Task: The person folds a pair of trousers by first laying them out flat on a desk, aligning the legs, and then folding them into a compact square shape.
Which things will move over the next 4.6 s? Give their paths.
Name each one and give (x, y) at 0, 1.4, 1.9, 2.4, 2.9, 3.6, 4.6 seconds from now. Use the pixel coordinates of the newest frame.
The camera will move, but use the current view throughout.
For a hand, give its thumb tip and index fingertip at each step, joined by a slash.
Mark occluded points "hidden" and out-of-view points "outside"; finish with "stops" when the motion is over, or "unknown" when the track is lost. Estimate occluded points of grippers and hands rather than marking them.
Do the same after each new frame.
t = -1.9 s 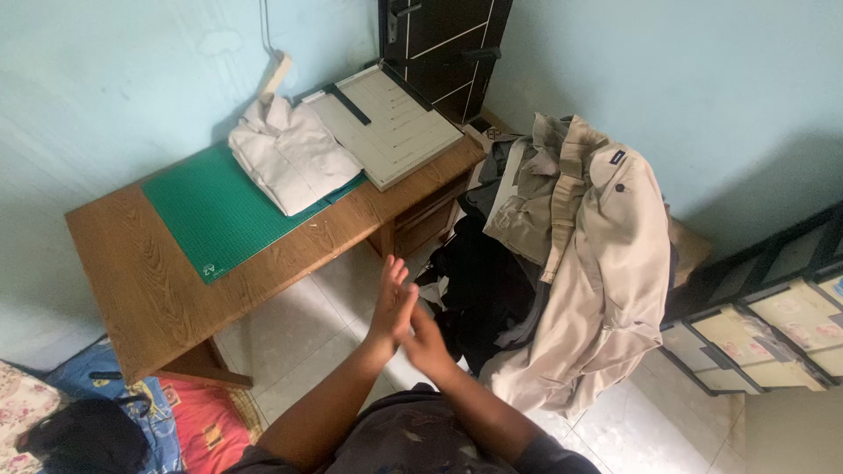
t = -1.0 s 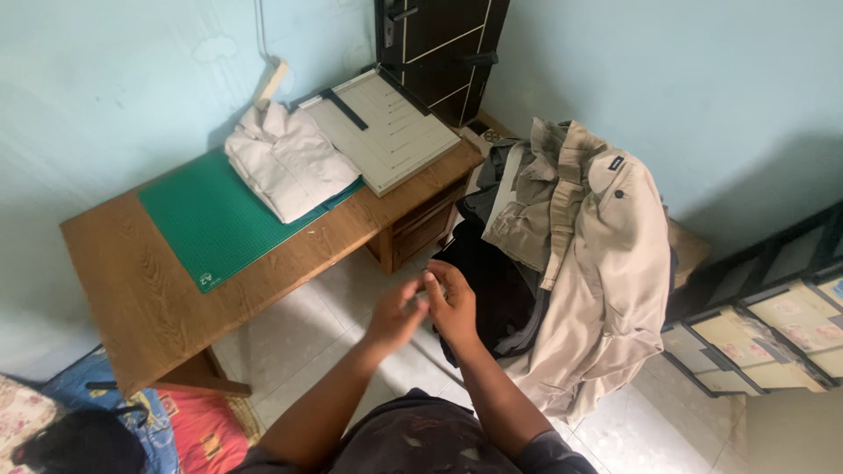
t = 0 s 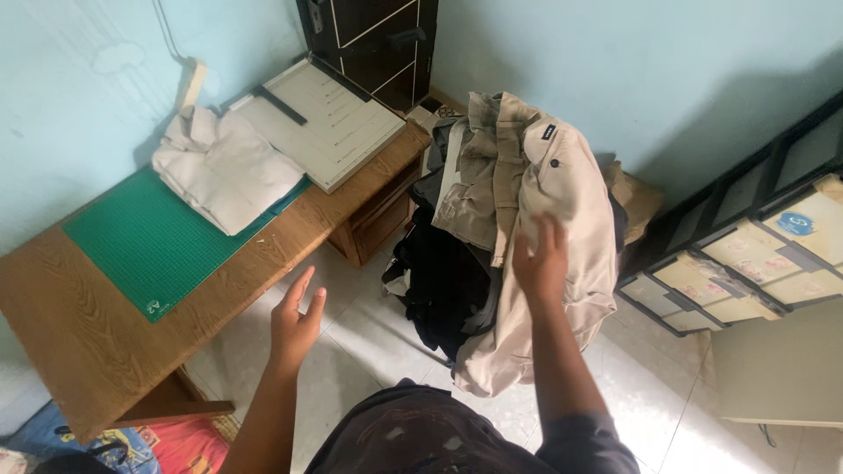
light beige trousers: (564, 257) (516, 265) (398, 311) (390, 311) (374, 337) (340, 395) (321, 349)
left hand: (323, 291)/(312, 269) (431, 296)/(430, 266) (392, 315)/(376, 261) (315, 342)/(293, 339) (296, 355)/(291, 330) (325, 375)/(347, 365) (205, 351)/(218, 336)
right hand: (522, 233)/(535, 214) (553, 264)/(556, 253) (440, 303)/(432, 292) (461, 279)/(462, 268) (441, 303)/(436, 272) (380, 357)/(351, 330) (398, 296)/(385, 275)

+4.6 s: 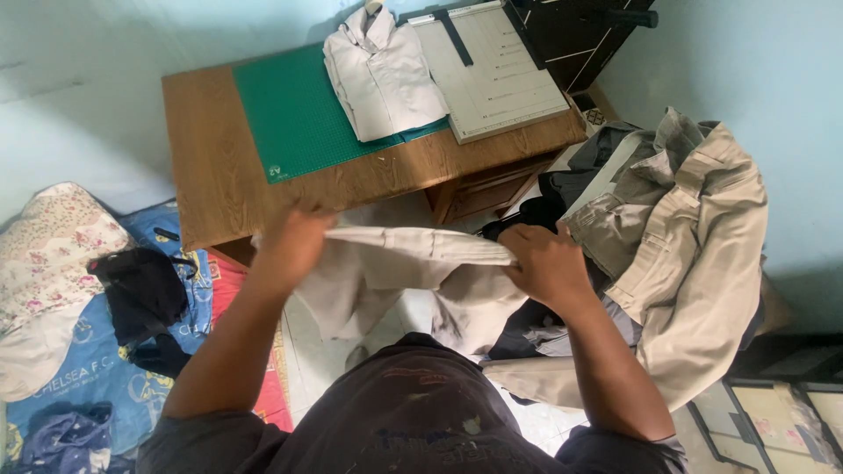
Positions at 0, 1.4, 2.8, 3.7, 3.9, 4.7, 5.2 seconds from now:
light beige trousers: (408, 274) (416, 263) (424, 271) (451, 296) (473, 315) (486, 308) (476, 307)
left hand: (317, 224)/(331, 217) (269, 195)/(276, 189) (266, 203)/(280, 211) (216, 248)/(248, 228) (210, 267)/(248, 244) (477, 201)/(494, 209) (475, 202)/(500, 190)
right hand: (504, 263)/(505, 238) (603, 213)/(594, 204) (633, 230)/(616, 227) (661, 277)/(677, 237) (708, 286)/(688, 269) (516, 207)/(523, 201) (475, 195)/(504, 165)

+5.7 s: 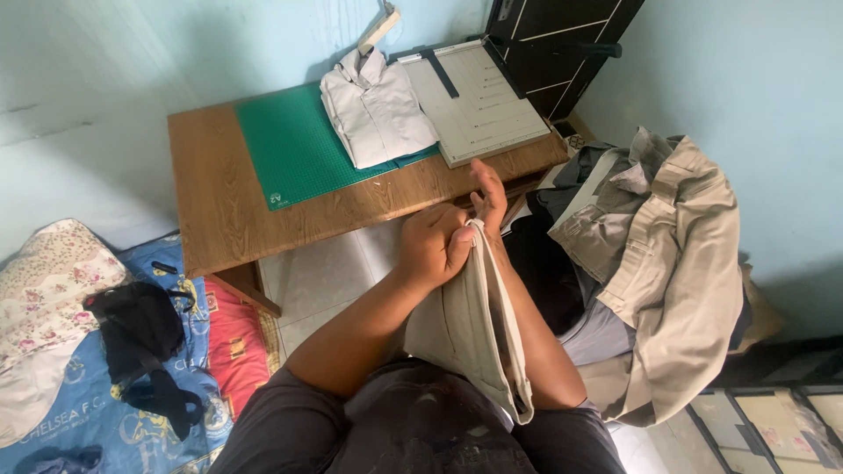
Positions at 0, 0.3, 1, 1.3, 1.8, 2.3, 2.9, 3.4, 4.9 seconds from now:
light beige trousers: (465, 323) (460, 321) (454, 297) (426, 286) (413, 263) (387, 226) (405, 156) (375, 97) (363, 178)
left hand: (471, 223)/(461, 233) (466, 223)/(457, 235) (458, 222)/(441, 223) (455, 251)/(433, 220) (397, 250)/(399, 227) (362, 238)/(341, 233) (375, 199)/(368, 178) (315, 190)/(311, 181) (299, 188)/(293, 195)
right hand: (466, 213)/(480, 178) (453, 222)/(470, 183) (454, 249)/(456, 207) (450, 234)/(446, 211) (433, 208)/(421, 190) (404, 163)/(387, 144) (400, 53)/(382, 35) outside (418, 131)/(427, 130)

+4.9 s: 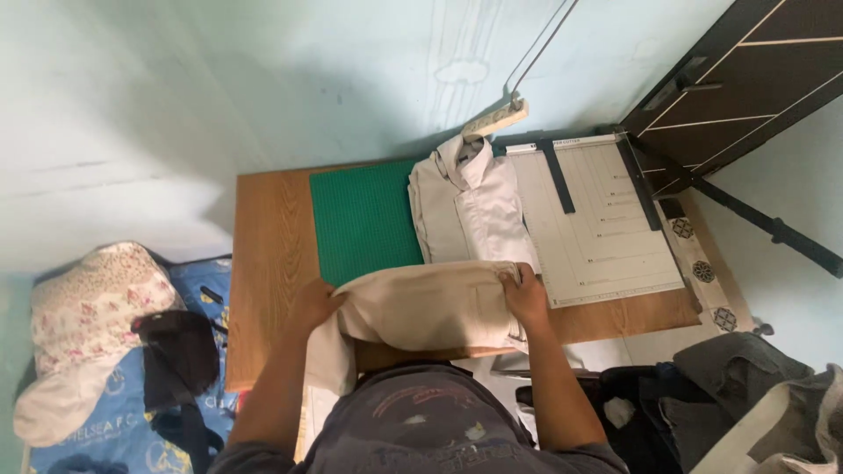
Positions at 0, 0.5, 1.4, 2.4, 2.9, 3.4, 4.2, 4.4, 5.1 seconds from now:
light beige trousers: (421, 307) (425, 294) (419, 291) (433, 294) (438, 277) (427, 268) (387, 277) (392, 284) (395, 306)
left hand: (343, 296)/(334, 296) (347, 309)/(321, 287) (305, 304)/(305, 284) (327, 344)/(314, 342) (325, 275)/(311, 264) (372, 318)/(348, 294) (325, 317)/(319, 310) (363, 336)/(356, 310) (360, 360)/(356, 344)
right hand: (503, 273)/(512, 268) (503, 262)/(513, 259) (520, 245)/(537, 239) (522, 265)/(533, 262) (531, 239)/(552, 224) (410, 308)/(411, 270) (382, 332)/(372, 304) (388, 313)/(382, 303) (398, 366)/(398, 357)

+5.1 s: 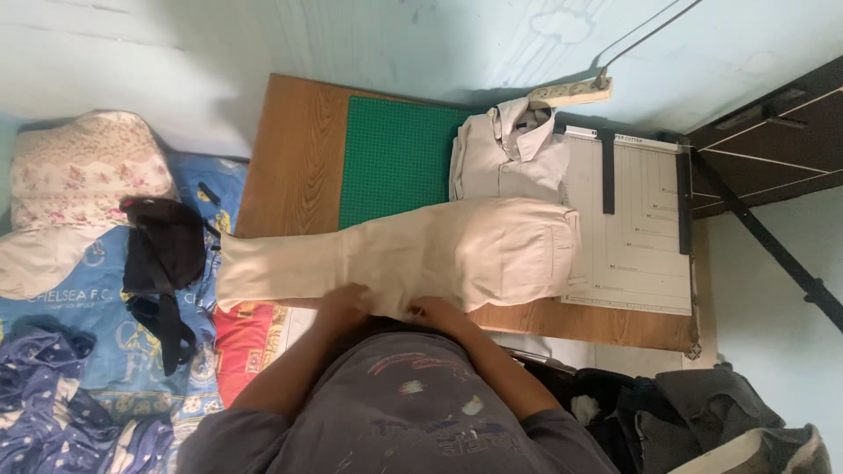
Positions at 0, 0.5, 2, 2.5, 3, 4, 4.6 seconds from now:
light beige trousers: (415, 259) (409, 249) (410, 235) (409, 237) (407, 242) (409, 233) (413, 236)
left hand: (369, 304)/(367, 288) (336, 235)/(330, 217) (285, 227)/(250, 208) (235, 224)/(187, 223) (211, 227)/(220, 231) (278, 192)/(269, 178) (242, 200)/(219, 194)
right hand: (408, 319)/(408, 310) (401, 243)/(400, 223) (350, 267)/(359, 254) (366, 275)/(360, 264) (369, 268)/(364, 256) (306, 255)/(317, 225) (336, 212)/(340, 209)

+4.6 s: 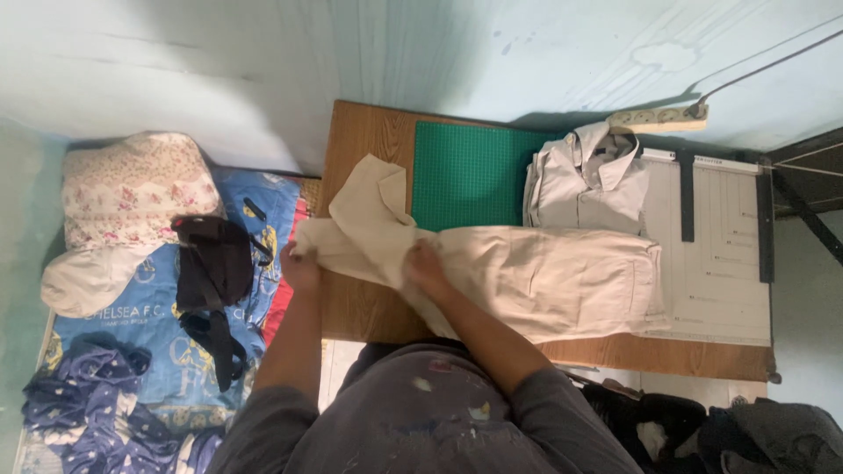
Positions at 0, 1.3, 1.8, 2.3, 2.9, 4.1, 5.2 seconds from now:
light beige trousers: (487, 274) (494, 258) (492, 261) (493, 258) (493, 255) (486, 265) (518, 278)
left hand: (316, 238)/(292, 231) (339, 296)/(303, 266) (340, 293)/(296, 273) (313, 260)/(315, 257) (269, 215)/(256, 204) (351, 279)/(353, 270) (397, 294)/(391, 267)
right hand: (408, 247)/(410, 243) (384, 270)/(378, 247) (391, 242)/(393, 229) (390, 231)/(396, 240) (400, 229)/(408, 222) (481, 214)/(501, 212) (569, 233)/(562, 214)

